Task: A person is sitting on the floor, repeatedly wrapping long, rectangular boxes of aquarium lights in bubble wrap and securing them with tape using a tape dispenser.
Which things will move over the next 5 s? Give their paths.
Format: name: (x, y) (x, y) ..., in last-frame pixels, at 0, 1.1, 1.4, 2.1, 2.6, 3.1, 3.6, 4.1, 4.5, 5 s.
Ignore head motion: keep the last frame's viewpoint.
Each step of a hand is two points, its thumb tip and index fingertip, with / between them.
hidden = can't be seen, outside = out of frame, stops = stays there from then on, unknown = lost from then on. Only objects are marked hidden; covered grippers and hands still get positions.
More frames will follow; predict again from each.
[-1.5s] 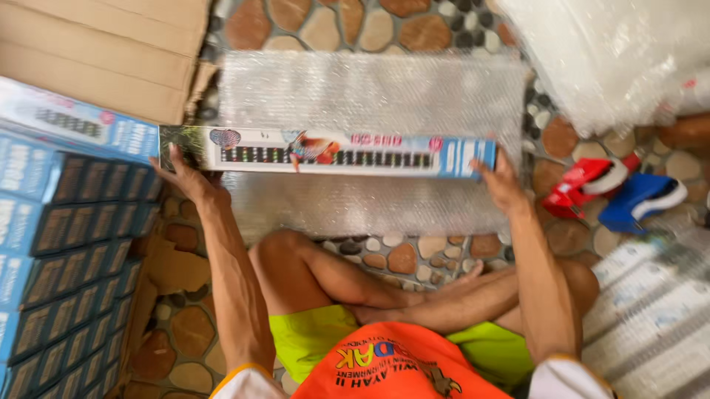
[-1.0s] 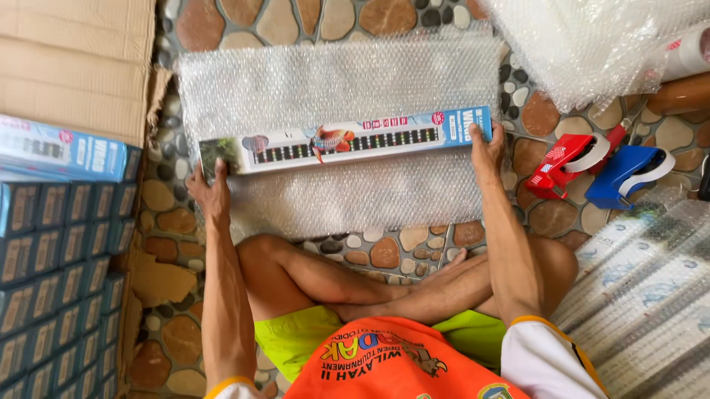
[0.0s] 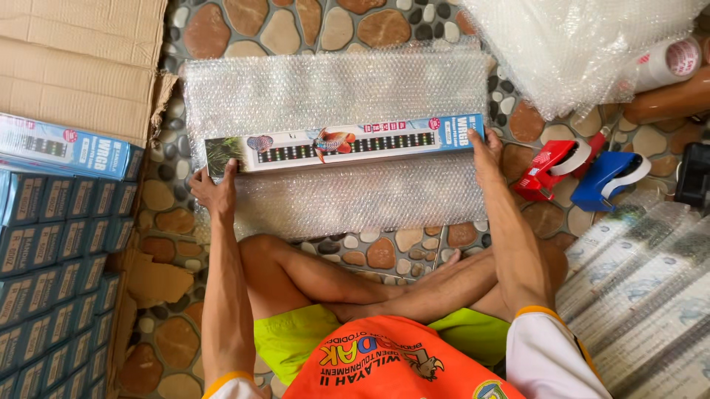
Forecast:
clear bubble wrap sheet: (338, 122) (348, 159) (351, 136) (344, 123) (355, 126) (346, 127) (344, 128) (342, 121) (347, 119) (349, 120)
left hand: (239, 158)/(213, 166) (228, 211)/(208, 221) (202, 198)/(190, 207) (313, 178)/(285, 134) (217, 134)/(197, 127) (329, 193)/(324, 136) (329, 181)/(317, 126) (372, 167)/(364, 129) (374, 165)/(364, 127) (378, 164)/(364, 128)
right hand: (464, 129)/(471, 128) (375, 229)/(374, 222) (399, 184)/(401, 189) (366, 111)/(390, 114) (380, 139)/(394, 127) (379, 140)/(398, 125) (418, 179)/(420, 131) (424, 155)/(421, 132) (390, 106)/(399, 85) (403, 94)/(406, 92)

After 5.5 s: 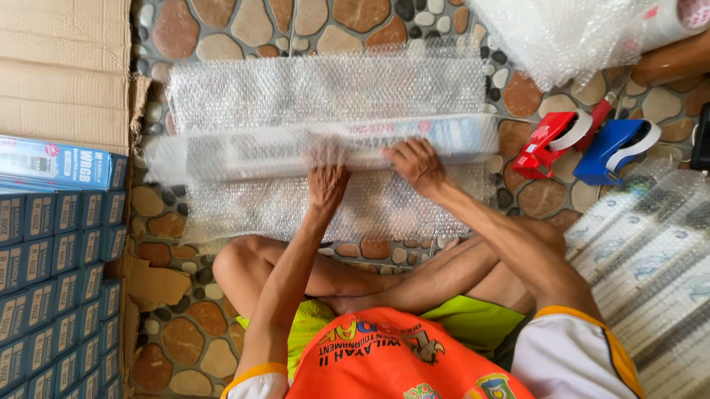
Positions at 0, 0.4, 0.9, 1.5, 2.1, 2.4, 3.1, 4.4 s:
long blue and white aquarium light box: (335, 147) (335, 155) (336, 126) (325, 146) (323, 144) (317, 144) (312, 145) (318, 138)
clear bubble wrap sheet: (324, 147) (326, 157) (325, 126) (316, 150) (312, 150) (307, 149) (304, 148) (310, 143)
red tape dispenser: (550, 143) (550, 143) (550, 143) (544, 132) (505, 112) stops
left hand: (353, 172)/(347, 146) (337, 192)/(340, 150) (329, 151)/(344, 118) (322, 172)/(333, 140) (322, 167)/(330, 134) (322, 166)/(329, 133) (323, 165)/(328, 133) (323, 159)/(328, 130)
right hand: (391, 169)/(387, 158) (384, 172)/(385, 173) (401, 138)/(386, 115) (527, 141)/(551, 149) (535, 138)/(535, 141) (526, 149)/(534, 157) (484, 100)/(488, 110) (532, 142)/(532, 142)

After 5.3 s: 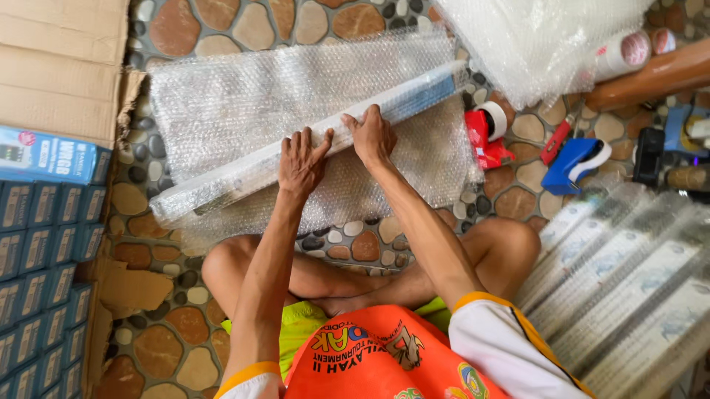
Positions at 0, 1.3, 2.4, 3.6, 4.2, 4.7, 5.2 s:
long blue and white aquarium light box: (319, 142) (320, 136) (313, 139) (314, 139) outside hidden hidden
clear bubble wrap sheet: (311, 145) (315, 138) (302, 143) (305, 143) outside hidden hidden
clear bubble wrap sheet: (305, 111) (305, 111) (305, 111) (305, 111) (340, 131) (304, 135) (318, 122)
left hand: (328, 160)/(334, 133) (261, 185)/(255, 165) (261, 185)/(269, 158) (249, 182)/(246, 163) (341, 207)/(311, 169) (324, 216)/(300, 169) (236, 148)/(197, 136)
right hand: (343, 116)/(364, 124) (501, 168)/(508, 174) (423, 108)/(420, 85) (370, 133)/(350, 112) outside unknown

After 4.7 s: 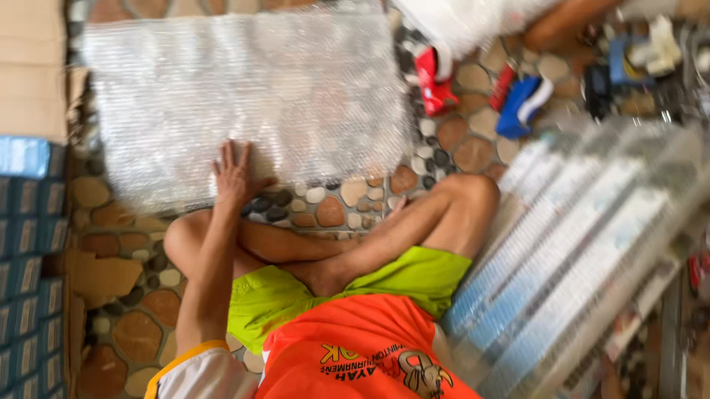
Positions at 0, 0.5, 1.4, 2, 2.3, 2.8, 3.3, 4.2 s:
long blue and white aquarium light box: (16, 156) (16, 156) (4, 117) (220, 118) (256, 106) (256, 110) stops
clear bubble wrap sheet: (246, 109) (253, 91) (253, 91) (253, 91) (253, 91) (253, 91) (253, 91) (250, 84)
left hand: (279, 186)/(249, 144) (180, 128)/(138, 120) (209, 151)/(191, 117) (14, 144)/(38, 145) (124, 135)/(118, 144) (152, 128)/(125, 146) (140, 129)/(120, 140) (243, 173)/(201, 136)

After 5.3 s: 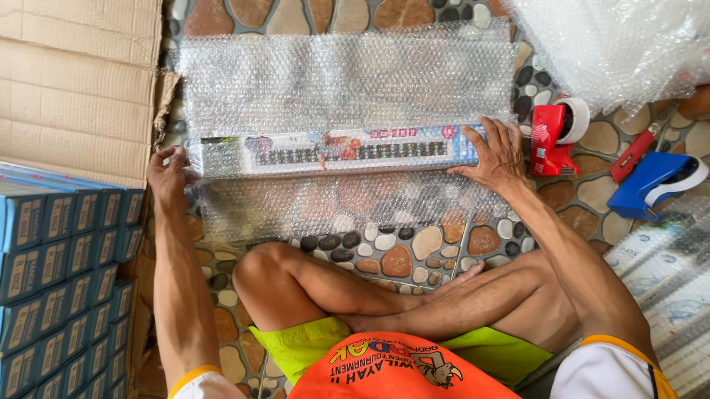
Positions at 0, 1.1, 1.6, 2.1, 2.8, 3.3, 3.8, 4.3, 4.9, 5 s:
long blue and white aquarium light box: (353, 151) (358, 152) (350, 155) (348, 154) (359, 160) (347, 134) (346, 136) (339, 136) (342, 131) (342, 131)
clear bubble wrap sheet: (349, 116) (349, 124) (345, 123) (337, 133) (347, 161) (337, 137) (335, 139) (328, 139) (335, 134) (338, 135)
left hand: (181, 144)/(176, 144) (348, 179)/(333, 148) (356, 190)/(332, 148) (361, 171)/(334, 143) (365, 180)/(368, 165) (358, 159)/(355, 137) (360, 151)/(358, 142) (353, 154)/(353, 149) (340, 151)/(343, 138) (321, 147)/(331, 134)
right hand: (450, 175)/(465, 131) (457, 161)/(472, 138) (401, 111)/(412, 90) (416, 173)/(419, 157) (508, 181)/(496, 165) (568, 158)/(568, 158) (563, 182)/(573, 189) (504, 118)/(502, 133) (533, 178)/(569, 157) (535, 174)/(568, 163)

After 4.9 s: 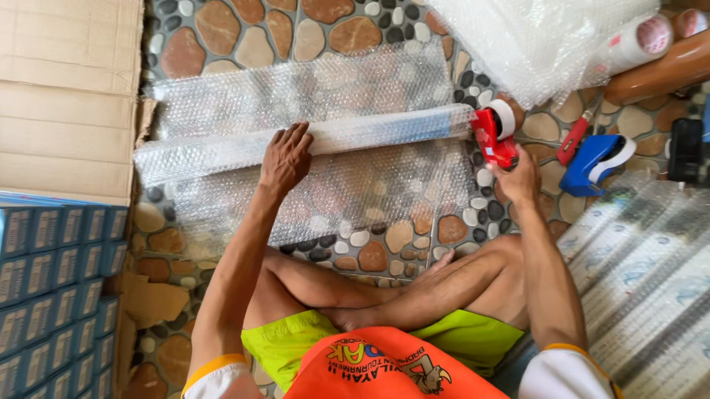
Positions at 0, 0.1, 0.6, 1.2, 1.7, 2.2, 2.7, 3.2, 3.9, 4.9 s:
long blue and white aquarium light box: (313, 139) (313, 139) (316, 141) (306, 137) (297, 137) (301, 134) (302, 138) (304, 145) (322, 154) (324, 153)
clear bubble wrap sheet: (305, 140) (308, 140) (311, 141) (304, 137) (295, 137) (297, 135) (295, 139) (296, 147) (316, 157) (316, 158)
left hand: (312, 156)/(314, 143) (295, 153)/(302, 141) (267, 175)/(289, 162) (265, 156)/(272, 155) (262, 154)/(265, 150) (304, 156)/(304, 139) (300, 159)/(308, 153) (309, 160)/(320, 148) (321, 172)/(332, 148) (322, 169)/(330, 149)
right hand: (488, 167)/(517, 146) (490, 164)/(517, 151) (510, 153)/(512, 155) (334, 154)/(340, 127) (329, 144)/(334, 119) (335, 134)/(339, 133) (335, 144)/(332, 134) (513, 149)/(535, 145) (513, 157)/(520, 157) (502, 146)/(509, 147)

